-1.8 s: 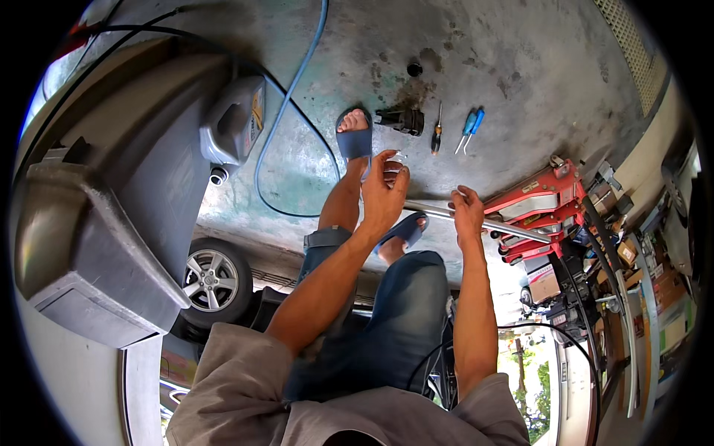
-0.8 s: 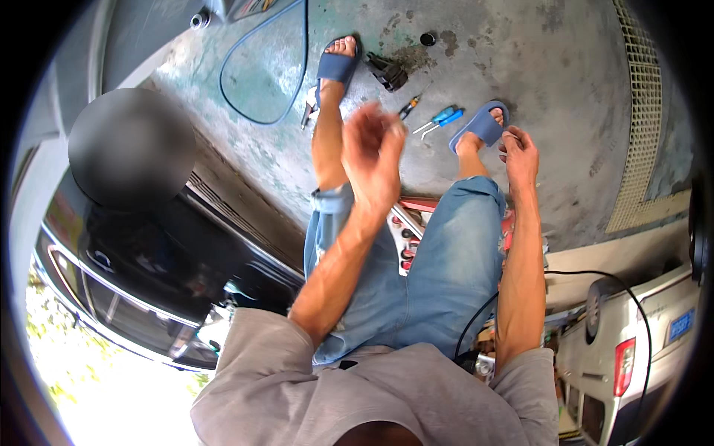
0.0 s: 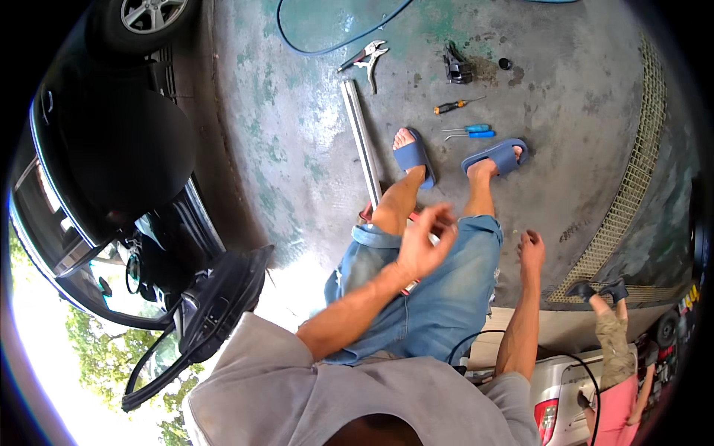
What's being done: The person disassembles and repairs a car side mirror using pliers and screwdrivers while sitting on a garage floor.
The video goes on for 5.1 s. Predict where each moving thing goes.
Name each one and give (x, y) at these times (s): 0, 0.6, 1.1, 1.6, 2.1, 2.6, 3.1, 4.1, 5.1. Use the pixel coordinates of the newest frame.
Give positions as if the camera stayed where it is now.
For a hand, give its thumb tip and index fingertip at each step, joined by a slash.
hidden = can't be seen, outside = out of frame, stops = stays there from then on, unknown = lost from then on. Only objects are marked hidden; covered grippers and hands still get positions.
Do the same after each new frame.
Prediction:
black side mirror base: (457, 65) (457, 65) (460, 77) (461, 71) (455, 85) (430, 94) (388, 106) (353, 96) (419, 114)
locking pliers with red and black grip: (366, 61) (366, 61) (366, 61) (366, 61) (366, 61) (366, 61) (366, 61) (387, 47) (457, 31)
small metal screw: hidden hidden hidden hidden (480, 89) (455, 91) (407, 100) (361, 82) (435, 114)
left hand: (453, 233)/(450, 209) (434, 81)/(459, 70) (446, 73)/(475, 71) (463, 86)/(471, 69) (472, 88)/(466, 88) (440, 99)/(440, 93) (397, 109)/(392, 92) (355, 95)/(357, 88) (429, 125)/(417, 100)
right hand: (524, 234)/(525, 231) (496, 110)/(499, 105) (496, 100)/(498, 97) (488, 90)/(487, 87) (483, 87)/(480, 80) (457, 91)/(454, 81) (415, 86)/(415, 82) (410, 46)/(413, 26) (476, 30)/(483, 21)

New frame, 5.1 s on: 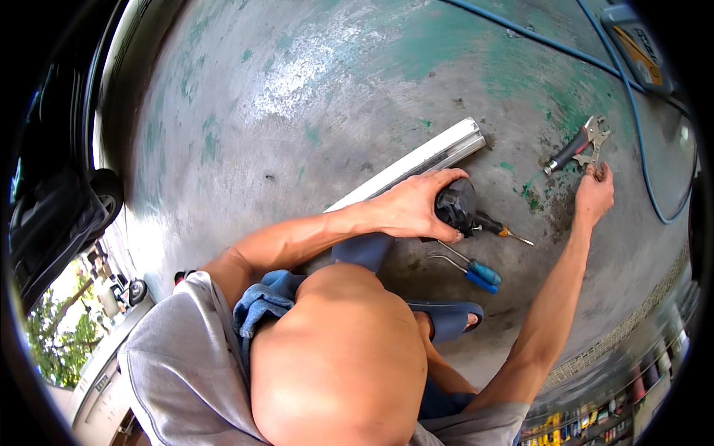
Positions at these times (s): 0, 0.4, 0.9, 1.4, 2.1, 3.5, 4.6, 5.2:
black side mirror base: (457, 207) (440, 169) (445, 155) (446, 141) (499, 177) (495, 228) (480, 221) (478, 221)
locking pliers with red and black grip: (583, 146) (578, 149) (576, 170) (598, 188) (551, 329) (507, 294) (503, 299) (497, 296)
small metal screw: (477, 227) (465, 187) (471, 171) (472, 156) (528, 211) (519, 257) (513, 246) (508, 244)
left hand: (455, 237)/(466, 177) (439, 200)/(441, 140) (446, 179)/(445, 125) (447, 169)/(445, 114) (488, 218)/(509, 136) (493, 264)/(514, 189) (511, 224)/(501, 224) (506, 232)/(498, 216)
right hand: (592, 164)/(604, 164) (550, 153)/(599, 165) (560, 177)/(601, 169) (590, 207)/(606, 178) (535, 320)/(535, 302) (472, 311)/(482, 270) (471, 308)/(482, 276) (469, 304)/(478, 275)

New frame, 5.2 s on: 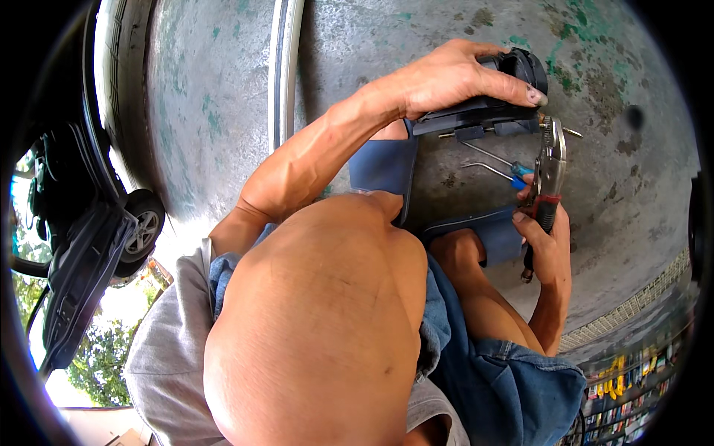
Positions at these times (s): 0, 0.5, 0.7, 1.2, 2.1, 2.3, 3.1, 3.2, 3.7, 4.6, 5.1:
black side mirror base: (496, 98) (499, 102) (498, 102) (513, 102) (521, 110) (509, 124) (470, 149) (470, 151) (457, 160) (463, 163) (465, 159)
locking pliers with red and black grip: (547, 190) (540, 189) (538, 189) (536, 192) (537, 196) (534, 189) (511, 192) (510, 192) (511, 199) (510, 191) (511, 189)
left hand: (533, 99)/(521, 91) (537, 108)/(503, 65) (537, 109)/(510, 73) (539, 128)/(505, 68) (516, 160)/(523, 64) (488, 169)/(522, 66) (464, 185)/(488, 81) (467, 186)/(491, 84) (483, 182)/(512, 92) (482, 181)/(509, 94) (471, 179)/(489, 93)
right hand: (519, 217)/(524, 180) (514, 218)/(522, 182) (514, 218)/(521, 184) (512, 215)/(516, 187) (511, 211)/(518, 186) (510, 208)/(520, 181) (512, 210)/(536, 182) (514, 212)/(540, 182) (511, 215)/(552, 178) (511, 213)/(547, 178) (510, 211)/(546, 175)

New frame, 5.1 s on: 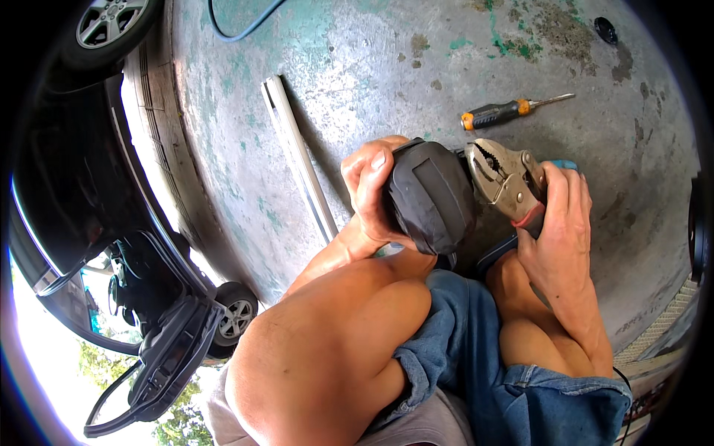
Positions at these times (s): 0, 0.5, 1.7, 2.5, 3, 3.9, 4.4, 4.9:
black side mirror base: (431, 197) (435, 196) (441, 193) (443, 186) (453, 173) (452, 169) (443, 166) (431, 175)
locking pliers with red and black grip: (520, 195) (522, 193) (524, 192) (525, 189) (520, 190) (497, 187) (494, 181) (492, 199)
left hand: (462, 208)/(402, 136) (454, 223)/(395, 154) (459, 210)/(400, 138) (463, 211)/(405, 132) (461, 213)/(426, 116) (459, 196)/(433, 130) (450, 192)/(416, 118) (443, 211)/(424, 132)
right hand: (532, 216)/(544, 163) (533, 216)/(543, 163) (532, 217)/(543, 167) (533, 217)/(542, 167) (525, 222)/(529, 187) (496, 211)/(498, 187) (488, 208)/(497, 195) (500, 236)/(499, 213)

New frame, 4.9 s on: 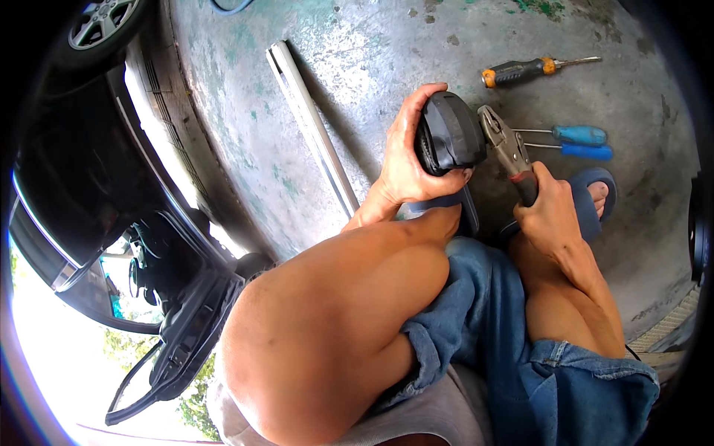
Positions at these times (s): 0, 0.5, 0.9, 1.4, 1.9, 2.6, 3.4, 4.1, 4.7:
black side mirror base: (450, 134) (468, 101) (421, 18) (422, 30) (402, 42) (390, 44) (383, 41) (400, 52) (367, 28)
locking pliers with red and black grip: (515, 163) (524, 138) (483, 78) (474, 94) (460, 99) (449, 100) (438, 87) (474, 96) (441, 69)
left hand: (463, 174)/(440, 89) (474, 135)/(458, 55) (449, 33)/outside (435, 38)/(400, 16) (421, 45)/(393, 26) (410, 49)/(383, 27) (404, 39)/(376, 23) (412, 47)/(385, 36) (374, 2)/(362, 11)
right hand: (524, 203)/(523, 178) (528, 184)/(533, 158) (481, 116)/(491, 118) (469, 127)/(478, 130) (464, 133)/(473, 126) (456, 134)/(461, 124) (443, 130)/(450, 127) (492, 136)/(505, 122) (468, 115)/(481, 96)

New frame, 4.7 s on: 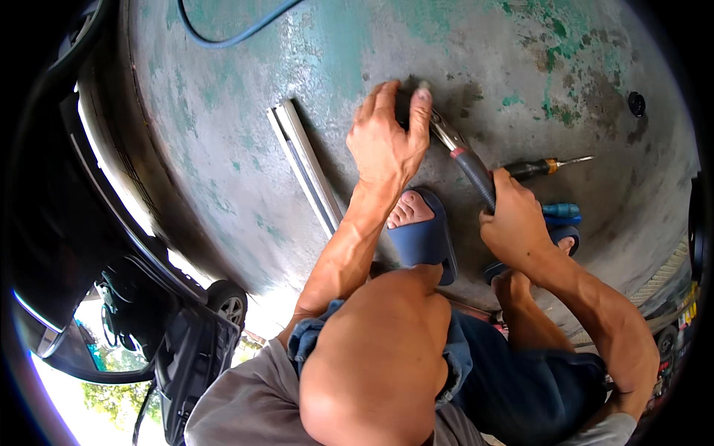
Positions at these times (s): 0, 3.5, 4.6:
black side mirror base: (404, 108) (366, 97) (361, 109)
locking pliers with red and black grip: (463, 156) (424, 134) (420, 143)
left hand: (423, 87)/(393, 79) (373, 63)/(370, 64) (366, 94)/(358, 84)
right hand: (485, 206)/(495, 187) (436, 178)/(446, 159) (420, 195)/(441, 179)

